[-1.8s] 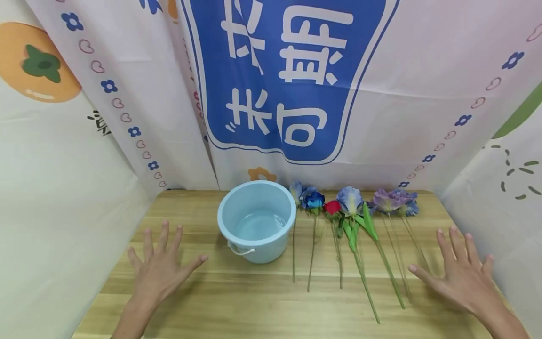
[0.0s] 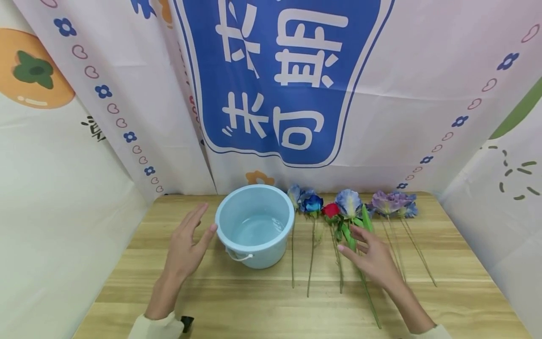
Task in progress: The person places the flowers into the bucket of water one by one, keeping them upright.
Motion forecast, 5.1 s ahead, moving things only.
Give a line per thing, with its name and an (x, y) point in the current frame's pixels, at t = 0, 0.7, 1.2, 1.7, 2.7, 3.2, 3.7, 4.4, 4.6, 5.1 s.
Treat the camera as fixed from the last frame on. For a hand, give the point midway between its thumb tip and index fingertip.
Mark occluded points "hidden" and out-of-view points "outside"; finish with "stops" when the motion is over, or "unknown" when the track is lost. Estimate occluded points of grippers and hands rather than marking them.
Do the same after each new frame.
red rose: (331, 212) (331, 212) (331, 213) (331, 214) (333, 189) (330, 171) (322, 154) (308, 135) (297, 136) (273, 147)
right hand: (337, 234) (329, 233) (326, 237) (325, 239) (328, 215) (323, 200) (313, 185) (293, 166) (283, 168) (266, 177)

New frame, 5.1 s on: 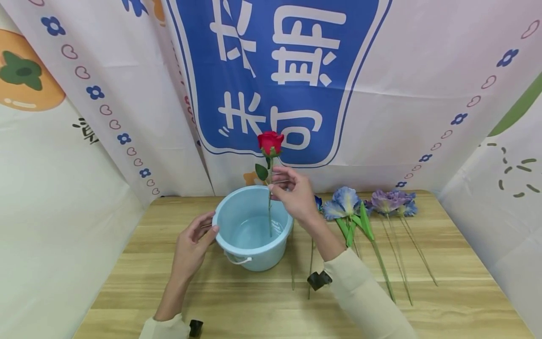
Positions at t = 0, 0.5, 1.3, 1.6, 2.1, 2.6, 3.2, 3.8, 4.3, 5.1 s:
red rose: (271, 147) (252, 158) (244, 169) (238, 183) (246, 186) (257, 190) stops
right hand: (263, 178) (249, 188) (242, 198) (241, 201) (249, 195) (277, 188) (305, 196) (311, 213) (307, 224) (310, 223)

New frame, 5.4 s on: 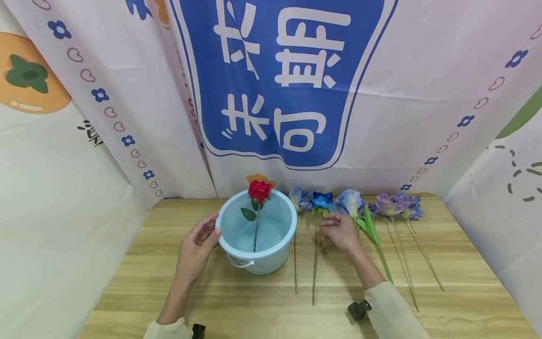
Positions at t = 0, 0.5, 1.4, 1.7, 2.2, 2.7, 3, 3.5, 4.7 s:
dark blue rose: (323, 202) (321, 191) (303, 156) (294, 146) (290, 131) (277, 129) (263, 140) (249, 160) (226, 186)
right hand: (315, 221) (313, 211) (295, 180) (286, 172) (278, 159) (264, 157) (255, 166) (247, 182) (243, 199)

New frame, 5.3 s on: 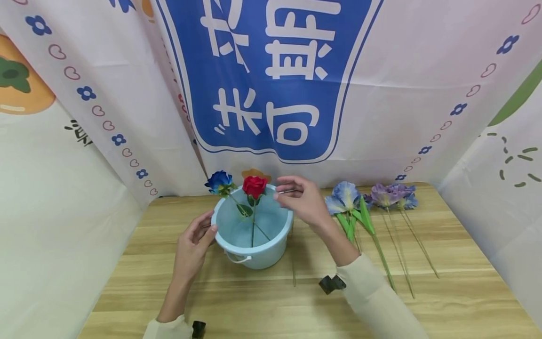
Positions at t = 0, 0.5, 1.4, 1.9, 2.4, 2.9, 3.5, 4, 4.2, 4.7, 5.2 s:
pale blue iris: (345, 197) (345, 197) (345, 197) (344, 196) (344, 198) (347, 190) (346, 179) (341, 162) (332, 153) (300, 134) (270, 132)
right hand: (269, 188) (311, 192) (349, 212) (348, 222) (349, 225) (348, 219) (346, 212) (336, 199) (327, 193) (295, 178) (267, 175)

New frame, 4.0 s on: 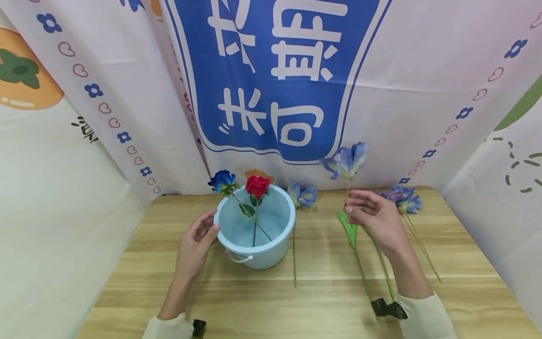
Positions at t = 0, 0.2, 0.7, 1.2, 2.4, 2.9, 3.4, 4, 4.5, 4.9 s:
pale blue iris: (346, 163) (336, 153) (305, 134) (275, 132) (237, 158) (234, 169) (240, 178) stops
right hand: (339, 200) (331, 194) (299, 178) (271, 175) (240, 193) (241, 201) (241, 205) (269, 187) (295, 187) (301, 196)

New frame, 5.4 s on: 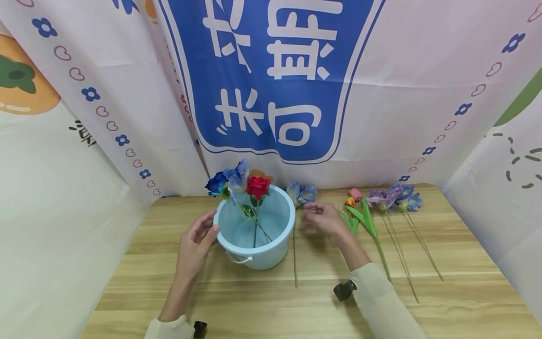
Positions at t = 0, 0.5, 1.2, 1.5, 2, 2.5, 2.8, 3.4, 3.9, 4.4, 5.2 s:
pale blue iris: (302, 194) (302, 194) (300, 194) (302, 188) (302, 176) (301, 161) (295, 150) (285, 130) (277, 120) (269, 122) (259, 141)
right hand: (297, 211) (290, 220) (290, 221) (292, 218) (294, 207) (293, 196) (288, 188) (275, 172) (268, 164) (259, 166) (252, 180)

